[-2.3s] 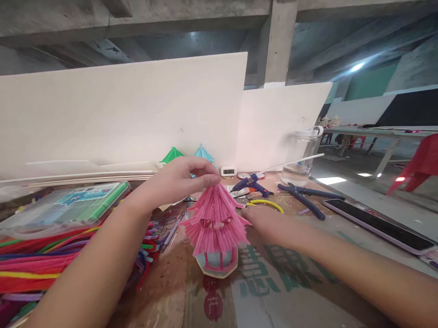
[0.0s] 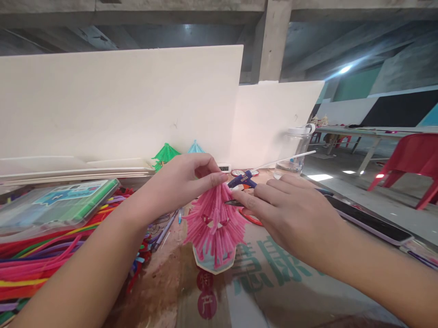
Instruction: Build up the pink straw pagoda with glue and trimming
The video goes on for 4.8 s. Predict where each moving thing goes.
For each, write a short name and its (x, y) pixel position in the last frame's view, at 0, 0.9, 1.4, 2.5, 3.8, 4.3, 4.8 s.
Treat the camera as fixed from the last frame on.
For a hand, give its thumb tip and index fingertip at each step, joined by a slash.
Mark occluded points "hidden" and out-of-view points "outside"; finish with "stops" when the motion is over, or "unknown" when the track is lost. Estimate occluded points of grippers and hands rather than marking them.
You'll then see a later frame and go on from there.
right hand: (254, 204)/(237, 196) (255, 205)/(239, 200) (248, 206)/(237, 195) (247, 212)/(238, 201) (249, 209)/(240, 203) (250, 210)/(238, 203) (247, 212)/(239, 202)

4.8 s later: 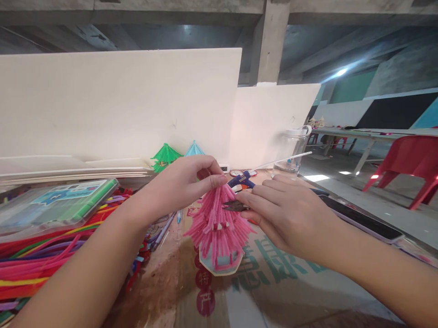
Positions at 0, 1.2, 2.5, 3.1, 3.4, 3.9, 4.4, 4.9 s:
small metal thread snips: (235, 207) (235, 207) (240, 203) (236, 205) (245, 198) (242, 236) (245, 222) (240, 231)
left hand: (230, 177)/(218, 186) (227, 177)/(218, 186) (229, 177)/(219, 186) (230, 177)/(218, 187) (222, 173)/(217, 182) (228, 175)/(216, 185) (231, 175)/(218, 184) (239, 180)/(227, 190)
right hand: (245, 212)/(237, 202) (243, 212)/(233, 200) (251, 208)/(240, 197) (247, 207)/(237, 201) (247, 207)/(245, 190) (237, 240)/(229, 223) (257, 211)/(240, 214) (252, 213)/(241, 219)

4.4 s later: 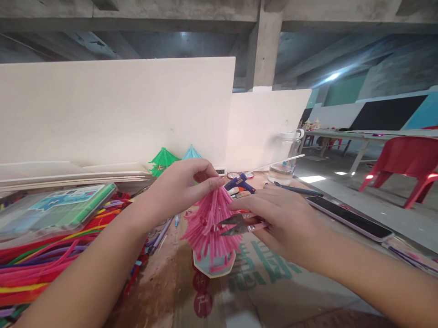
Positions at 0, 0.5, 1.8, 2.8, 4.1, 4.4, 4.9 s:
pink straw pagoda: (213, 231) (217, 238) (206, 208) (209, 213) (200, 207) (198, 207) (195, 203)
small metal thread snips: (240, 224) (235, 233) (237, 202) (276, 176) (258, 190) (261, 182) (282, 171)
left hand: (226, 179)/(214, 188) (234, 184)/(222, 193) (203, 159)/(197, 169) (206, 160)/(200, 172) (193, 154)/(187, 165) (193, 157)/(187, 167) (188, 155)/(184, 165)
right hand: (251, 213)/(235, 216) (246, 215)/(236, 221) (244, 207)/(232, 199) (249, 178)/(247, 193) (239, 204)/(245, 209) (243, 194)/(256, 203) (283, 173)/(284, 178)

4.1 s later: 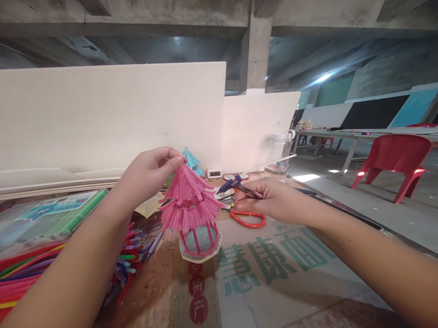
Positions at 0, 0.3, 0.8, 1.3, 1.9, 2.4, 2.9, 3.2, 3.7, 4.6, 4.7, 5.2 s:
pink straw pagoda: (192, 211) (192, 211) (188, 208) (191, 207) (184, 210) (176, 233) stops
small metal thread snips: (250, 192) (253, 185) (275, 173) (254, 181) (259, 170) (263, 168) (261, 180) (256, 182) (254, 188) (255, 180) (258, 175) (247, 192)
left hand: (186, 159)/(180, 169) (186, 161)/(181, 172) (181, 160)/(177, 170) (181, 155)/(178, 163) (184, 160)/(183, 170) (198, 165)/(198, 164) (235, 206)/(238, 216) (226, 193)/(222, 201) (230, 197)/(237, 209) (220, 179)/(221, 183) (213, 174)/(214, 179) (220, 180)/(222, 179)
right hand: (233, 207)/(239, 212) (235, 198)/(248, 206) (276, 174)/(277, 179) (237, 192)/(231, 194) (242, 173)/(243, 191) (242, 171)/(236, 182) (239, 185)/(230, 193) (233, 190)/(219, 184) (230, 199)/(216, 179) (235, 180)/(219, 185) (236, 176)/(224, 184) (224, 209)/(211, 188)

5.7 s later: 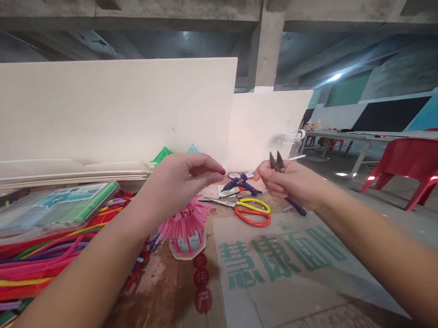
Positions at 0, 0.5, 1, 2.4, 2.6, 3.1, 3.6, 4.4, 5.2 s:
pink straw pagoda: (185, 224) (185, 224) (185, 224) (178, 223) (179, 220) (177, 216) (177, 216) (179, 217) (185, 215)
small metal thread snips: (277, 165) (351, 132) (292, 162) (236, 182) (238, 181) (254, 165) (264, 167) (245, 186) (251, 177)
left hand: (221, 175)/(224, 178) (225, 175)/(225, 181) (174, 166)/(167, 151) (177, 225)/(170, 185) (178, 223)/(163, 184) (175, 220)/(169, 188) (166, 214)/(158, 184) (192, 173)/(190, 182) (188, 174)/(187, 185)
right hand: (256, 170)/(257, 180) (320, 122)/(321, 138) (272, 165)/(271, 171) (216, 185)/(222, 190) (218, 188)/(222, 191) (238, 171)/(237, 176) (265, 172)/(260, 176) (230, 194)/(227, 199) (234, 185)/(225, 190)

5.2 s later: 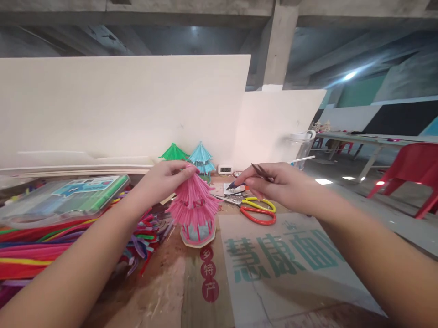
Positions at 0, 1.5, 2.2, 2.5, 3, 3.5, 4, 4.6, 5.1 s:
pink straw pagoda: (195, 208) (200, 211) (200, 211) (200, 211) (199, 212) (204, 228) stops
small metal thread snips: (261, 173) (284, 145) (250, 160) (245, 165) (236, 173) (224, 192) (226, 192) stops
left hand: (200, 168)/(197, 179) (217, 183)/(211, 205) (177, 160)/(166, 170) (169, 161)/(175, 161) (203, 172)/(207, 175) (213, 176)/(212, 183) (216, 177)/(213, 185) stops
right hand: (245, 181)/(235, 186) (270, 146)/(267, 152) (246, 168)/(243, 162) (245, 171)/(238, 166) (241, 180)/(229, 170) (239, 195)/(222, 183) (240, 195)/(227, 187) stops

